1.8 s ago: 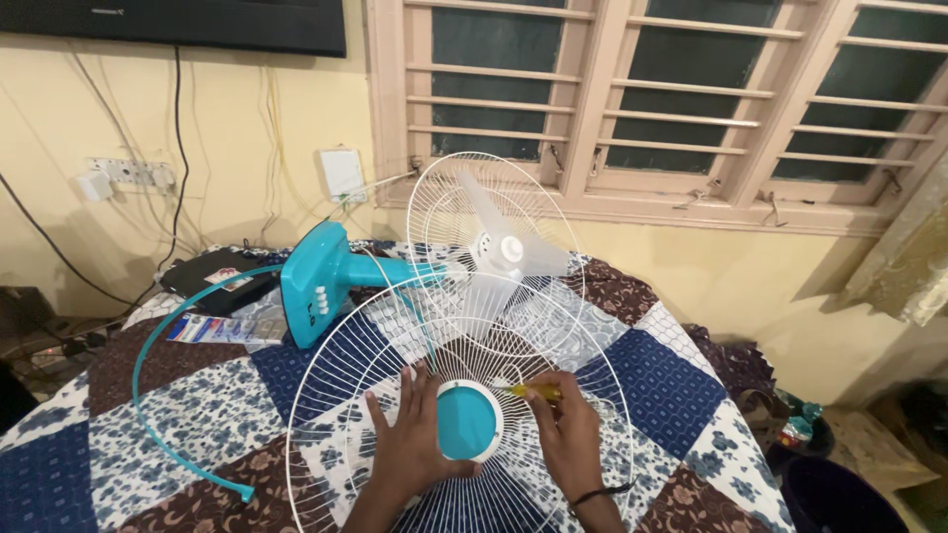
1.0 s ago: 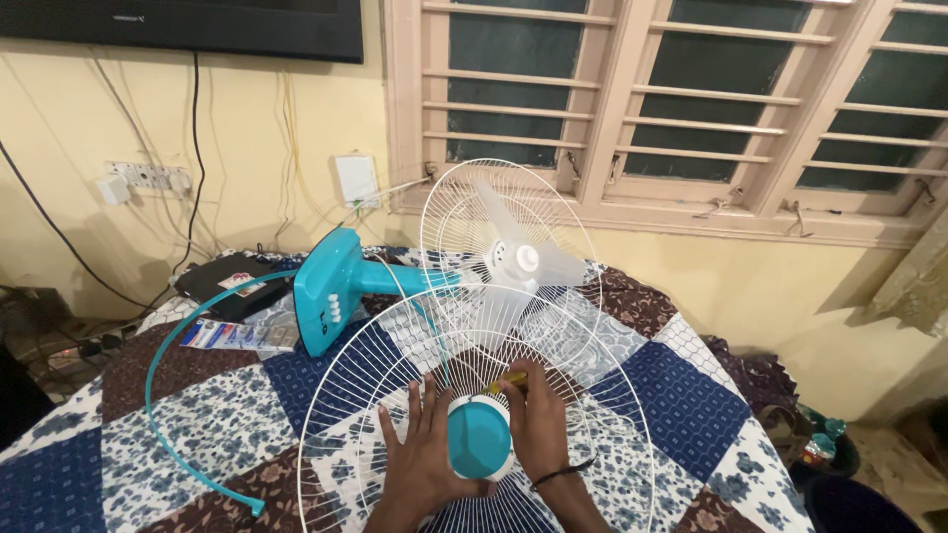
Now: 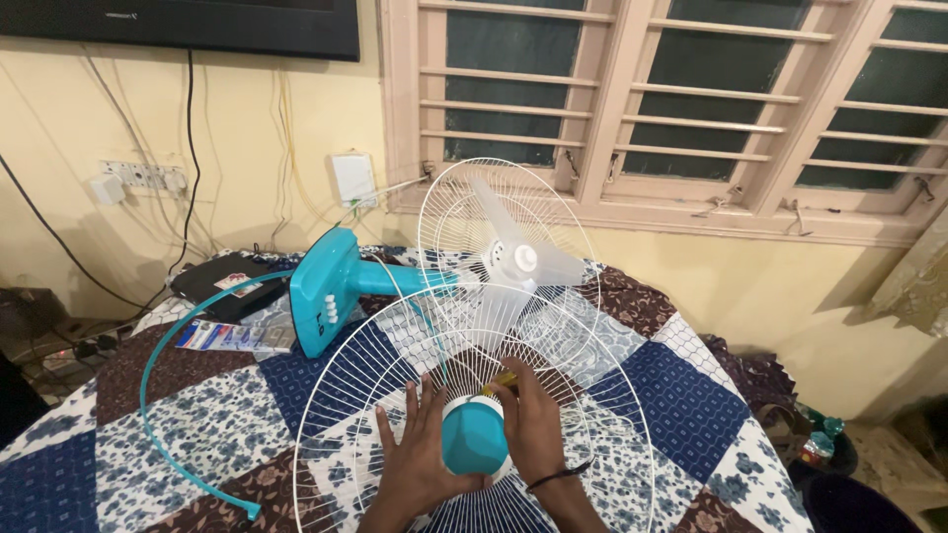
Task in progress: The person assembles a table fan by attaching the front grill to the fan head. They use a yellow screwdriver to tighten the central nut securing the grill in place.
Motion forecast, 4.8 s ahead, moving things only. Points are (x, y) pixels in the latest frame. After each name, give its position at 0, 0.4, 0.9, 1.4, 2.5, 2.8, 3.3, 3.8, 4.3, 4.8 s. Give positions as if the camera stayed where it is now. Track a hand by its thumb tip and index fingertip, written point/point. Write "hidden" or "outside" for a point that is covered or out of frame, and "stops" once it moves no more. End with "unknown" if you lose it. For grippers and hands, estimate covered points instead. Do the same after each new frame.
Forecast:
yellow screwdriver: (496, 383) (497, 382) (481, 383) (478, 384) (469, 377) (455, 381) (469, 391) (469, 397) (505, 378) (497, 385)
white wire fan grill with teal center cap: (472, 437) (471, 437) (472, 440) (465, 448) (465, 448) (465, 448) (466, 454) stops
left hand: (490, 489)/(437, 394) (489, 490)/(436, 396) (485, 485)/(435, 396) (450, 416)/(414, 376) (399, 415)/(391, 387) (408, 420)/(401, 382) (463, 462)/(424, 392) (465, 515)/(425, 401) (469, 517)/(423, 406) (466, 521)/(422, 408)
right hand: (496, 387)/(504, 361) (494, 387)/(501, 360) (484, 389)/(477, 344) (476, 392)/(476, 349) (459, 376)/(466, 340) (454, 384)/(453, 366) (469, 400)/(455, 376) (461, 408)/(457, 379) (510, 367)/(518, 358) (496, 382)/(502, 365)

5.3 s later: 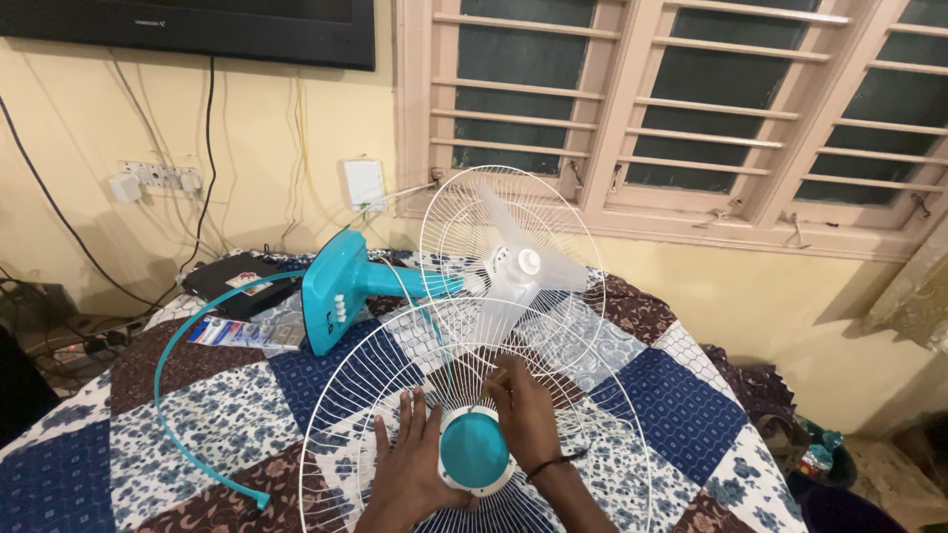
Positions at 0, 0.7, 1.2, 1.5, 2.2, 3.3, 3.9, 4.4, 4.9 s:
yellow screwdriver: (495, 382) (478, 399) (486, 403) (484, 405) (497, 385) (479, 376) (523, 400) (523, 398) (440, 362)
white wire fan grill with teal center cap: (476, 449) (479, 455) (485, 479) (488, 480) (474, 424) stops
left hand: (474, 515)/(432, 408) (461, 445)/(452, 406) (469, 520)/(447, 426) (468, 531)/(451, 437) (467, 479)/(439, 402) (486, 490)/(434, 400) (491, 476)/(435, 392) (491, 400)/(499, 372) (454, 376)/(434, 340)
right hand: (488, 385)/(494, 366) (471, 415)/(465, 401) (479, 409)/(480, 377) (481, 414)/(486, 389) (498, 392)/(503, 376) (487, 377)/(483, 364) (550, 387)/(557, 384) (536, 391)/(546, 385) (513, 403)/(520, 386)

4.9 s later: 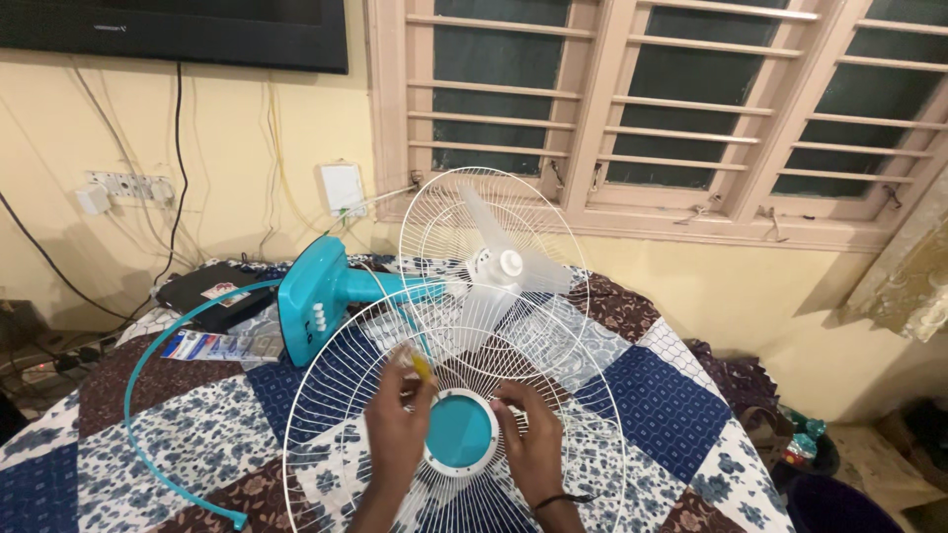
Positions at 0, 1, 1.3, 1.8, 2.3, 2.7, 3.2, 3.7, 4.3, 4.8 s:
yellow screwdriver: (421, 367) (443, 382) (446, 384) (424, 399) (414, 391) (428, 371) (426, 376) (434, 383) (438, 386) (442, 388)
left hand: (436, 381)/(414, 345) (445, 385)/(446, 356) (450, 389)/(452, 360) (445, 385)/(421, 399) (421, 375)/(404, 398) (425, 379)/(402, 359) (426, 381)/(413, 347) (434, 390)/(430, 356) (444, 397)/(441, 361) (444, 396)/(443, 362)
right hand: (497, 406)/(503, 389) (491, 436)/(480, 409) (490, 436)/(480, 409) (489, 437)/(480, 408) (485, 438)/(481, 407) (485, 440)/(481, 408) (486, 441)/(483, 405) (490, 410)/(522, 361) (493, 434)/(487, 397) (508, 423)/(496, 388)

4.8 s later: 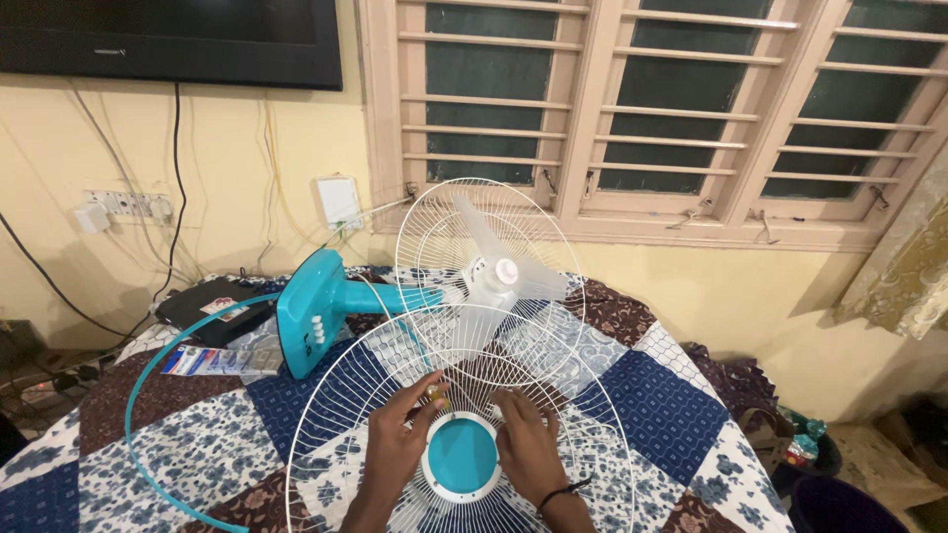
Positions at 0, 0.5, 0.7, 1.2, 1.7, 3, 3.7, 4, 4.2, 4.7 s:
yellow screwdriver: (438, 397) (441, 403) (445, 407) (425, 424) (446, 432) (509, 429) (528, 507) outside stops
left hand: (441, 405)/(439, 371) (447, 409)/(443, 378) (456, 412)/(444, 389) (446, 399)/(422, 431) (468, 428)/(432, 440) (466, 515)/(430, 404) (464, 524)/(433, 405) stops
right hand: (506, 431)/(493, 396) (504, 414)/(501, 382) (503, 414)/(499, 384) (486, 420)/(482, 394) (470, 438)/(468, 418) (513, 453)/(521, 423) (510, 472)/(516, 433) (498, 446)/(507, 411) (470, 437)/(471, 409) (454, 427)/(449, 411)

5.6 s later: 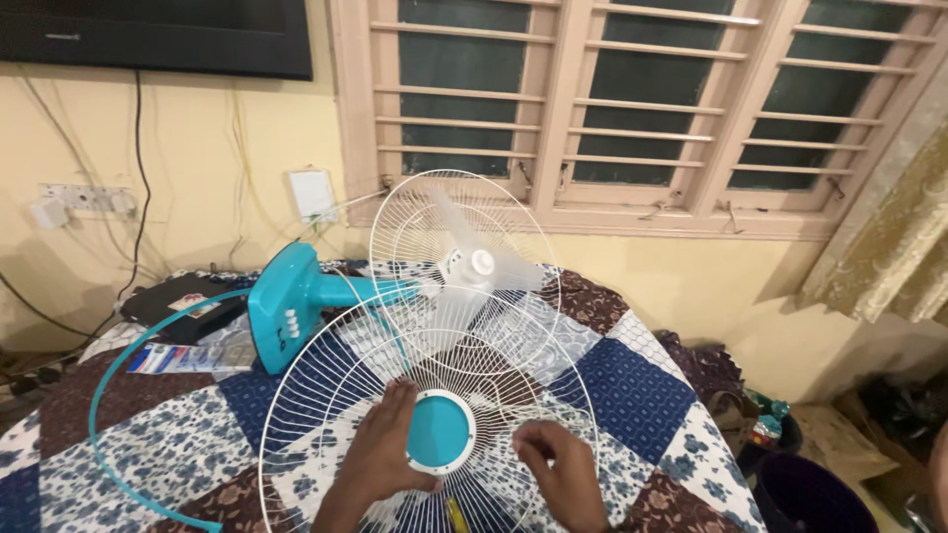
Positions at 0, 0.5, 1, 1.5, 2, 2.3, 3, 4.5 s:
yellow screwdriver: (456, 514) (456, 514) (456, 514) (456, 514) (456, 514) (456, 514) (443, 486) (486, 411)
white wire fan grill with teal center cap: (436, 431) (438, 440) (437, 434) (425, 413) (424, 406) (420, 404) (424, 407) (429, 423)
left hand: (435, 493)/(405, 386) (455, 449)/(451, 401) (472, 486)/(460, 418) (454, 463)/(461, 406) (451, 451)/(450, 405) (448, 449)/(450, 402) (442, 430)/(431, 387) (447, 447)/(450, 401)
right hand: (513, 445)/(514, 439) (472, 489)/(469, 462) (495, 458)/(501, 460) (573, 463)/(575, 446) (574, 478)/(582, 441) (568, 474)/(576, 439) (435, 508)/(441, 453) (488, 412)/(500, 386)

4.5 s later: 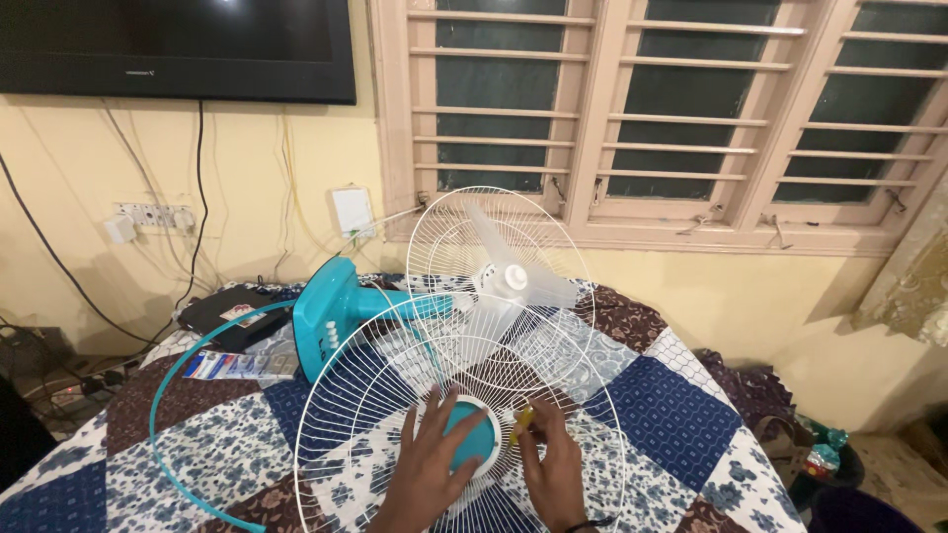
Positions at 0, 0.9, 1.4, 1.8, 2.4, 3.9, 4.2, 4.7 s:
yellow screwdriver: (520, 425) (540, 416) (529, 419) (527, 421) (519, 423) hidden (507, 427) (501, 435)
left hand: (479, 461)/(482, 414) (488, 486)/(471, 417) (468, 435)/(462, 433) (406, 397)/(406, 377) (439, 408)/(446, 397) (476, 439)/(476, 395) (452, 410)/(449, 376) (485, 436)/(468, 373)
right hand: (520, 427)/(533, 402) (539, 417)/(559, 388) (532, 422)/(544, 392) (529, 425)/(537, 395) (515, 426)/(519, 395) (502, 427)/(516, 420) (524, 431)/(508, 419) (504, 445)/(498, 418)

